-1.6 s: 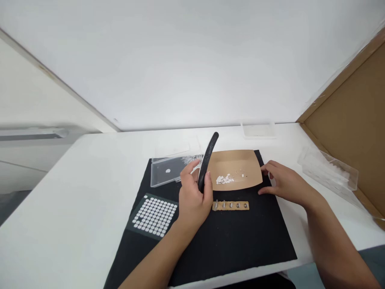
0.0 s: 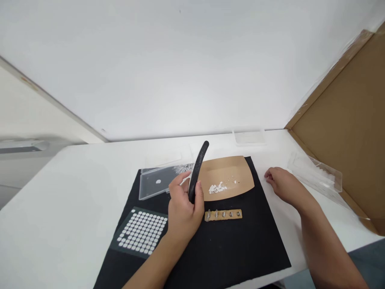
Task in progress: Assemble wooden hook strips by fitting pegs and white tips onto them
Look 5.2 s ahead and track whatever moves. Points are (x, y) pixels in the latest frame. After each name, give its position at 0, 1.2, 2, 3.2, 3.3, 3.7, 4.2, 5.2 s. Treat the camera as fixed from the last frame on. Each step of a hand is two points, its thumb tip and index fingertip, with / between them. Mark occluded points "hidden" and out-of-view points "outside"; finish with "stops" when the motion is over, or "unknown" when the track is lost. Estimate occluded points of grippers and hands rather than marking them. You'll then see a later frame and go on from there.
black curved nail file: (196, 169) (216, 175) (220, 176) (225, 180) stops
small clear nail tip: hidden (226, 190) (227, 191) (230, 176) (226, 179) (224, 184) (226, 182) (223, 186)
left hand: (200, 184)/(190, 172) (223, 195)/(225, 192) (220, 196)/(225, 191) (220, 197)/(222, 184) stops
right hand: (270, 178)/(267, 179) (230, 191)/(229, 193) (231, 191)/(230, 194) (233, 177)/(232, 183) (229, 181)/(230, 187) stops

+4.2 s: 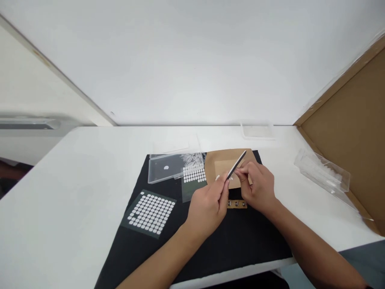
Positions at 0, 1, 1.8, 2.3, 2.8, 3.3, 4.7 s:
black curved nail file: (233, 169) (231, 171) (233, 168) (232, 167) (220, 162) (222, 165) (227, 171)
small clear nail tip: (235, 171) (231, 175) (234, 169) (234, 168) (236, 172) (230, 179) (234, 185)
left hand: (227, 184)/(231, 173) (227, 184)/(229, 173) (227, 183)/(229, 173) (226, 183)/(229, 173) (218, 177)/(220, 162) (226, 179)/(231, 177) (233, 185)/(234, 189)
right hand: (238, 170)/(241, 178) (236, 170)/(239, 178) (237, 169)/(240, 178) (236, 169)/(238, 177) (238, 171)/(242, 178) (236, 179)/(239, 184) (232, 187)/(233, 181)

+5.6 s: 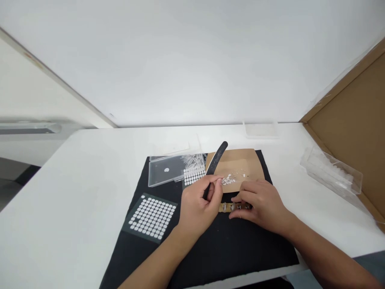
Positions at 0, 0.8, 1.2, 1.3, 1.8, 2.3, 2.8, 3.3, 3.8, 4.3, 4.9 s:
black curved nail file: (212, 166) (214, 166) (214, 166) (214, 166) (213, 165) (212, 163) (212, 165) (212, 165) (214, 166) (226, 172) (232, 173)
small clear nail tip: hidden hidden hidden hidden hidden hidden hidden hidden (267, 164) (245, 175) (246, 177)
left hand: (220, 180)/(223, 181) (221, 181)/(224, 182) (221, 181)/(224, 182) (221, 181)/(224, 182) (220, 181)/(223, 183) (213, 178)/(215, 167) (212, 177)/(206, 165) (212, 178)/(206, 167) (215, 179)/(209, 168) (222, 185)/(223, 174) (227, 189)/(229, 176)
right hand: (228, 217)/(236, 202) (228, 216)/(236, 203) (229, 215)/(236, 203) (229, 217)/(235, 202) (230, 210)/(235, 210) (259, 175)/(261, 176) (264, 180)/(263, 170) (275, 173)/(273, 174) (270, 165)/(268, 168) (250, 174)/(244, 175) (249, 176)/(247, 178)

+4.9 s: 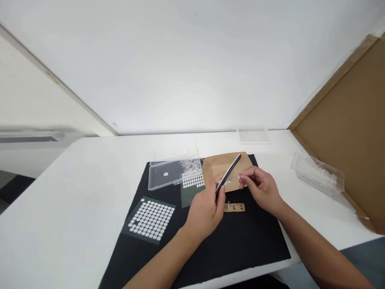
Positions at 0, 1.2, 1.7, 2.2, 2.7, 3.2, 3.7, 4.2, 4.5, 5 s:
black curved nail file: (227, 174) (236, 175) (233, 175) (232, 176) (232, 175) (234, 175) (234, 176) (232, 176) (226, 170) (228, 177)
small clear nail tip: (239, 177) (239, 173) (238, 172) (235, 175) (236, 172) (240, 171) (235, 177) (233, 178) (232, 183) (232, 187)
left hand: (222, 188)/(224, 177) (226, 191)/(231, 180) (227, 190)/(230, 180) (226, 190)/(230, 179) (226, 189)/(229, 181) (227, 190)/(230, 180) (226, 190)/(230, 180) (226, 189)/(229, 180) (221, 185)/(229, 181) (230, 188)/(233, 187)
right hand: (242, 176)/(240, 178) (238, 177)/(240, 184) (239, 175)/(241, 179) (237, 177)/(239, 182) (237, 176)/(240, 182) (239, 174)/(242, 180) (237, 177)/(241, 184) (237, 177)/(240, 183) (235, 185)/(238, 189) (235, 191)/(236, 199)

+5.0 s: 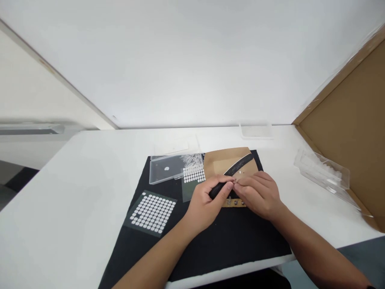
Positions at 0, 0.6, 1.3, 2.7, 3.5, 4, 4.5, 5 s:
black curved nail file: (229, 173) (230, 173) (230, 175) (215, 165) (213, 164) (212, 164) (205, 160) (181, 153)
small clear nail tip: (233, 182) (233, 186) (234, 187) hidden hidden hidden (235, 205) (232, 207)
left hand: (231, 184)/(235, 182) (233, 185)/(236, 186) (233, 186)/(235, 191) (218, 178)/(222, 179) (217, 177)/(221, 179) (217, 176)/(220, 179) (210, 172)/(211, 172) (181, 166)/(180, 149)
right hand: (236, 187)/(237, 195) (234, 189)/(236, 189) (232, 190)/(235, 184) (233, 214)/(240, 197) (235, 204)/(240, 200) (235, 214)/(237, 198) (237, 204)/(242, 204) (244, 207)/(247, 205)

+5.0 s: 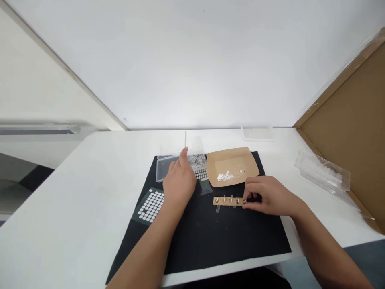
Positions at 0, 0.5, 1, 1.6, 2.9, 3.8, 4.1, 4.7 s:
black curved nail file: (186, 153) (188, 154) (191, 161) stops
small clear nail tip: (218, 209) (218, 209) (218, 209) hidden (211, 199) (215, 206) (215, 205) (219, 206)
left hand: (186, 165)/(186, 149) (187, 166)/(187, 155) (200, 177)/(197, 172) (216, 208)/(213, 206) (209, 203)/(209, 203) (214, 208)/(213, 212) (214, 208)/(213, 210) (218, 207)/(220, 198)
right hand: (245, 205)/(248, 203) (247, 204)/(250, 206) (249, 201)/(253, 205) (247, 203)/(246, 201) (227, 215)/(215, 203) (234, 207)/(225, 200) (231, 208)/(224, 201) (231, 205)/(226, 201)

